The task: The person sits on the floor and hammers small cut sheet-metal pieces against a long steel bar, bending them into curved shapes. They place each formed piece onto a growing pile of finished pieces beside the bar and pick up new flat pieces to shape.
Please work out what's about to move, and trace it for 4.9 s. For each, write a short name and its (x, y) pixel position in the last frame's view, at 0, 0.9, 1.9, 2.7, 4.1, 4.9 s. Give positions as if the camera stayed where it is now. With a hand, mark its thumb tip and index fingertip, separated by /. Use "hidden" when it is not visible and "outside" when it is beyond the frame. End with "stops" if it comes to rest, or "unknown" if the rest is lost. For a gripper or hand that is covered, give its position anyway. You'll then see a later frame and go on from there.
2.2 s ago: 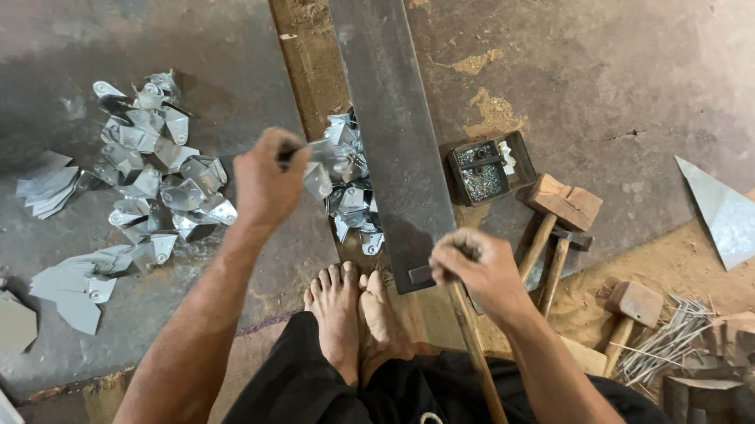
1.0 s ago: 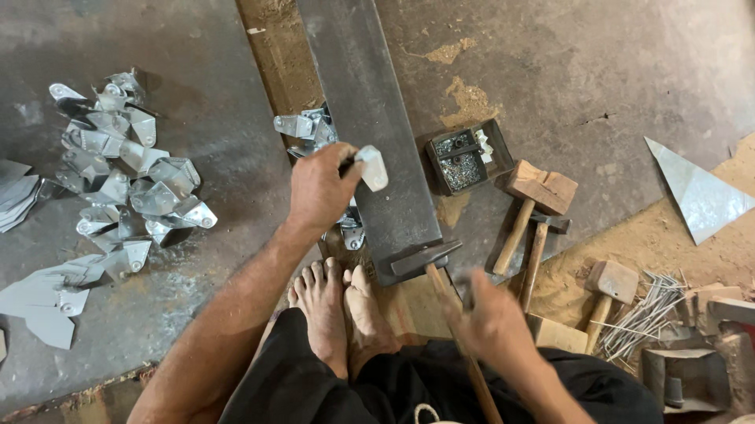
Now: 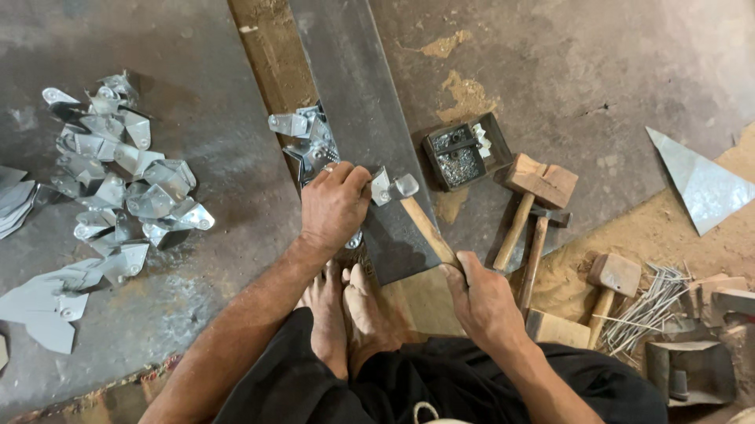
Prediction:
steel hammer with long wooden handle: (427, 230) (438, 234) (442, 300) (442, 300) (436, 221) (443, 220)
folded sheet-metal corner bracket: (379, 186) (375, 182) (376, 191) (360, 158) (377, 184) (378, 185)
left hand: (368, 184)/(364, 181) (363, 185)/(363, 181) (367, 186)/(370, 169) (349, 161)/(340, 159) (362, 183)/(360, 181) (361, 185)/(360, 182)
right hand: (447, 271)/(455, 264) (449, 275)/(449, 277) (475, 266)/(467, 256) (384, 197)/(384, 188) (446, 256)/(452, 240) (446, 256)/(451, 249)

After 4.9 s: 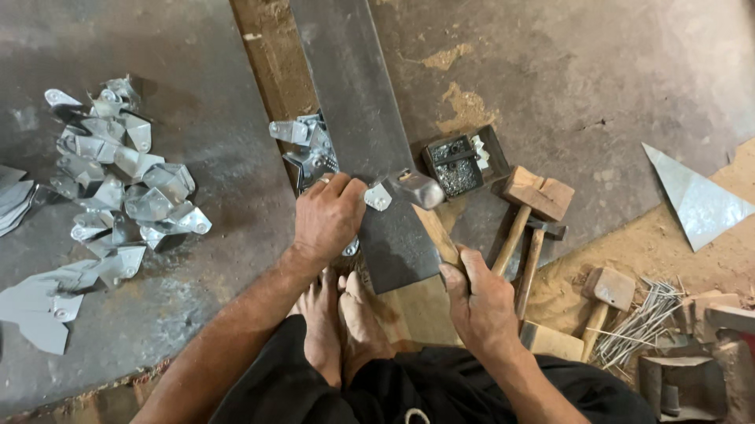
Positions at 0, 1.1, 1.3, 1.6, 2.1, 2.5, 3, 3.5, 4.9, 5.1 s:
steel hammer with long wooden handle: (439, 233) (527, 311) (422, 261) (425, 305) (425, 305) (425, 305) (425, 305) (436, 293) (545, 262) (413, 244)
folded sheet-metal corner bracket: (376, 196) (374, 197) (333, 187) (284, 177) (199, 161) stops
folded sheet-metal corner bracket: (289, 132) (289, 132) (289, 132) (289, 132) (285, 129) (346, 164) (360, 178) (370, 197) stops
left hand: (360, 195)/(358, 192) (359, 200)/(355, 200) (307, 184)/(301, 184) (225, 158)/(201, 138) (282, 128)/(273, 116) (334, 155)/(328, 146) (353, 174)/(345, 168) (364, 192)/(356, 186) (359, 199)/(356, 196) (359, 197)/(360, 191)
right hand: (441, 267)/(447, 261) (443, 278)/(446, 277) (435, 299)/(434, 302) (465, 306)/(456, 295) (440, 273)/(437, 277) (403, 224)/(402, 221) (422, 223)/(425, 222) (447, 330)/(459, 320) (484, 282)/(476, 289) (424, 274)/(433, 277)

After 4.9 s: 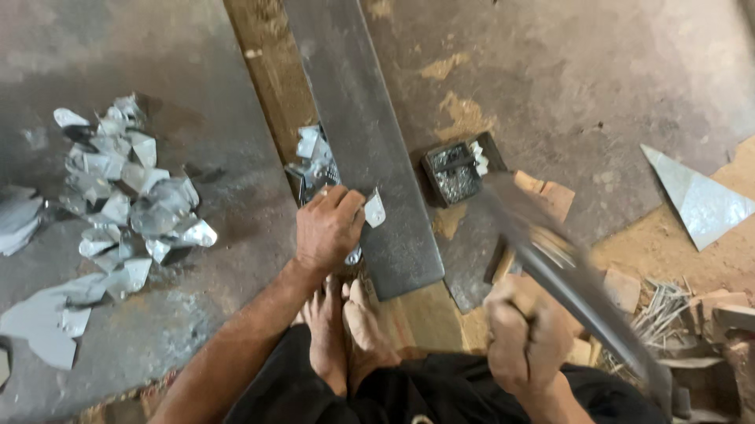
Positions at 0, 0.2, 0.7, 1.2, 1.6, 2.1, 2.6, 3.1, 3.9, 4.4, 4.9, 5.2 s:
steel hammer with long wooden handle: (545, 265) (415, 251) (444, 297) (444, 297) (444, 297) (444, 297) (453, 290) (442, 251) (467, 240) (445, 253) (421, 241) (469, 240)
folded sheet-metal corner bracket: (373, 210) (373, 207) (384, 220) (349, 183) (333, 176) (364, 182) (375, 200) (377, 205) (372, 198) (376, 202) stops
left hand: (360, 208)/(357, 205) (360, 206)/(361, 200) (372, 208)/(395, 184) (349, 193)/(349, 193) (336, 188)/(338, 190) (355, 184)/(346, 178) (365, 198)/(360, 193) (362, 202)/(360, 201) (359, 196)/(351, 192) (364, 200)/(358, 198) stops
right hand: (486, 287)/(478, 294) (427, 281)/(436, 284) (501, 156)/(486, 179) (457, 180)/(451, 176) (403, 208)/(401, 208) (402, 204)/(405, 206) (468, 339)/(482, 333) (457, 291)/(466, 288) (482, 295)/(484, 290) (457, 292)/(462, 289) (448, 291)/(460, 283) (482, 297)/(478, 302)

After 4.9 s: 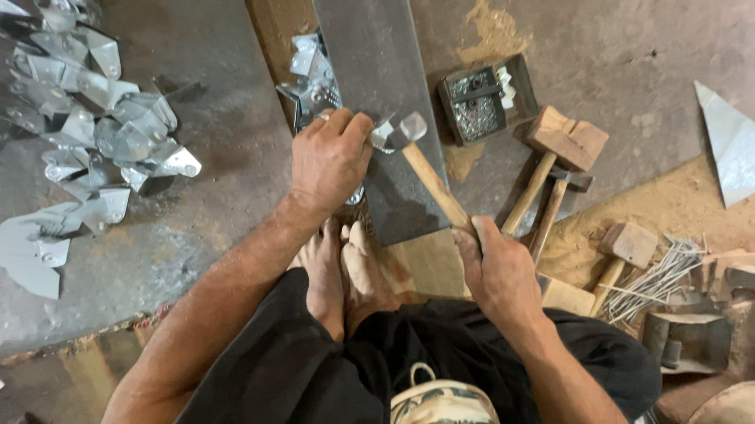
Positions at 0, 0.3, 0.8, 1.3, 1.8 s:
steel hammer with long wooden handle: (433, 183) (489, 184) (453, 241) (454, 264) (454, 264)
folded sheet-metal corner bracket: (382, 135) (384, 137) (248, 101) (182, 125) (182, 125)
left hand: (366, 139)/(362, 132) (364, 134)/(360, 134) (235, 110)/(226, 105) (277, 96)/(290, 72) (268, 116)/(261, 61)
right hand: (458, 239)/(471, 231) (496, 247)/(490, 252) (459, 274)/(458, 292) (490, 250)/(485, 239) (471, 249)/(468, 242)

